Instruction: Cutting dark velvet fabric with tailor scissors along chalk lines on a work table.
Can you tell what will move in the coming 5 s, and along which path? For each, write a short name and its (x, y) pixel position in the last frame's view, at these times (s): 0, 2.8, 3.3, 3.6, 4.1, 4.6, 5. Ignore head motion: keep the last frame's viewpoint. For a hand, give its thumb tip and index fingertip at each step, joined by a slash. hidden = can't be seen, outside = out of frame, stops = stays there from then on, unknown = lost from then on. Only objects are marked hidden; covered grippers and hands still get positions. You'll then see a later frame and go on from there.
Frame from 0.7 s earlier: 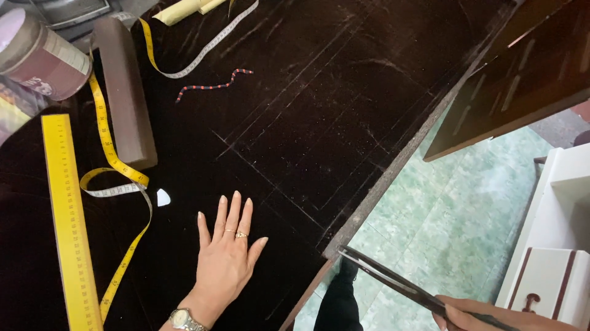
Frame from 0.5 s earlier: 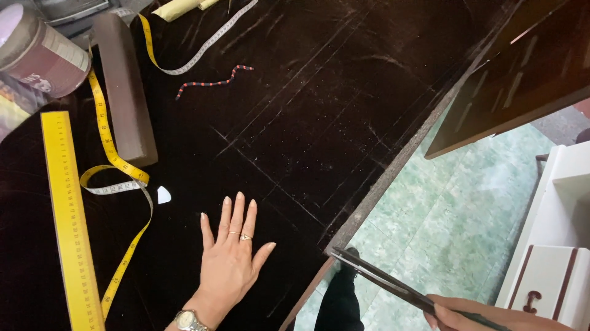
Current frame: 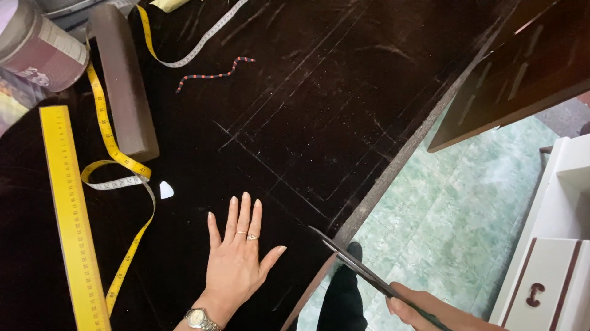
green-handled tailor scissors: (385, 289) hidden hidden hidden (436, 317) (346, 262) (297, 233)

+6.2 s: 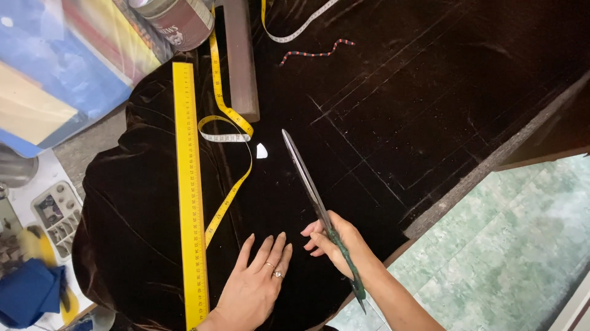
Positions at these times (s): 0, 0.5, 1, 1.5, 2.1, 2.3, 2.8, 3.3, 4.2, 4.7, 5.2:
green-handled tailor scissors: (324, 219) (318, 215) (319, 209) (411, 222) (528, 295) (513, 299) (495, 286) (480, 282) (456, 285) stops
left hand: (283, 283)/(291, 246) (284, 281)/(290, 252) (282, 286)/(292, 254) (295, 266)/(312, 242) (368, 252)/(384, 230) (371, 260)/(389, 239) (369, 262)/(387, 241) (370, 266)/(388, 244) stops
right hand: (310, 233)/(308, 235) (294, 245)/(328, 235) (298, 236)/(334, 227) (399, 233)/(422, 244) (562, 326)/(526, 295) (535, 304)/(509, 297) outside/(492, 285) outside/(478, 280) (459, 294)/(453, 283) (452, 292)/(448, 291) (454, 292)/(456, 295)

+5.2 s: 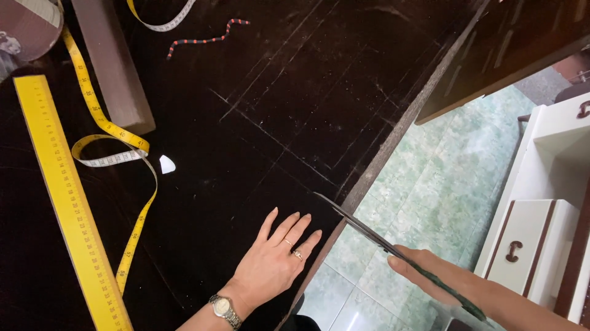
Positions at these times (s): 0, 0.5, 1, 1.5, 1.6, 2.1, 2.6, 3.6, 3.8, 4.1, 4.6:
green-handled tailor scissors: (392, 250) (392, 249) (392, 250) (392, 249) (392, 249) (393, 248) (393, 248) (375, 238) (375, 238) (381, 241) (356, 223)
right hand: (390, 258)/(395, 257) (386, 257)/(407, 275) (386, 258)/(407, 275) (387, 257)/(408, 274) (387, 257)/(406, 275) (387, 256)/(408, 274) (387, 256)/(408, 275) (366, 244)/(383, 251) (367, 245)/(389, 260) (374, 244)/(373, 244) (343, 225)/(338, 241)

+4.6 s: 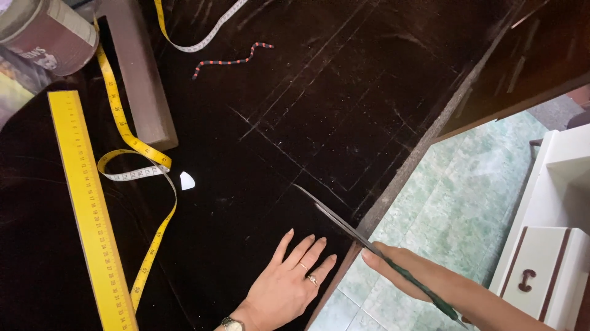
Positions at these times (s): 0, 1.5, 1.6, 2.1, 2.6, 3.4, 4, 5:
green-handled tailor scissors: (374, 250) (343, 217) (342, 217) (336, 208) (330, 203) (315, 191) (454, 191) outside
left hand: (321, 284)/(335, 258) (318, 282)/(333, 258) (317, 280)/(332, 258) (319, 277)/(333, 259) (320, 274)/(334, 257) (325, 275)/(336, 256) (325, 230)/(332, 208) (456, 75)/(464, 54)
right hand: (361, 252)/(354, 267) (326, 214)/(340, 222) (323, 216)/(352, 235) (317, 203)/(343, 235) (305, 197)/(338, 219) (289, 186)/(320, 205) (447, 201)/(472, 215) (583, 18)/outside

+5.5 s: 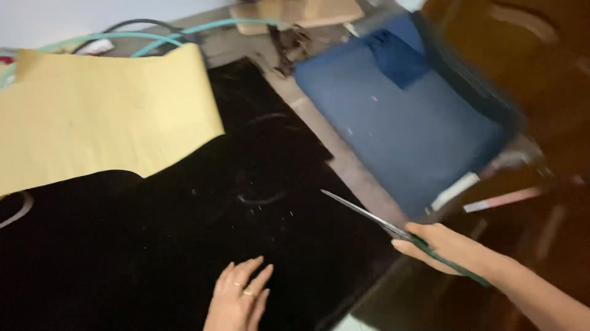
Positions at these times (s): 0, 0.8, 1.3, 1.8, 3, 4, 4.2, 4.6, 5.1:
green-handled tailor scissors: (404, 234) (399, 129) (382, 123) (378, 127) (380, 135) stops
left hand: (266, 288)/(270, 264) (355, 194)/(342, 176) stops
right hand: (395, 241)/(423, 247) (401, 128)/(423, 136) (386, 127)/(375, 127) (379, 135)/(392, 133) (383, 142)/(391, 139) (382, 141)/(392, 135) (382, 141)/(394, 133) (382, 143)/(392, 136) (384, 142)/(398, 134)

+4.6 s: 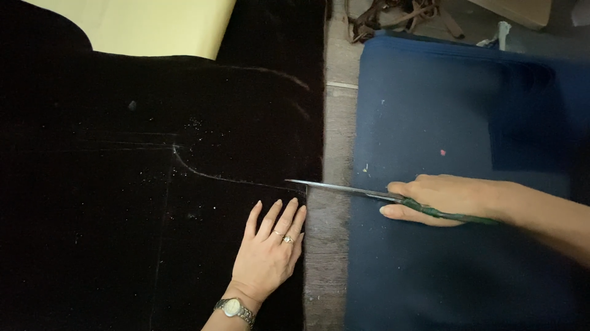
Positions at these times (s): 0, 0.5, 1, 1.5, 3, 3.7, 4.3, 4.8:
green-handled tailor scissors: (394, 198) (397, 201) (377, 199) (383, 203) (369, 198) (350, 193) (331, 188) (334, 190)
right hand: (385, 212)/(410, 214) (389, 214)/(417, 219) (369, 212)/(398, 216) (370, 214)/(398, 222) (357, 211)/(388, 216) (333, 204)/(363, 212) (315, 199)/(348, 203) (317, 201)/(353, 204)

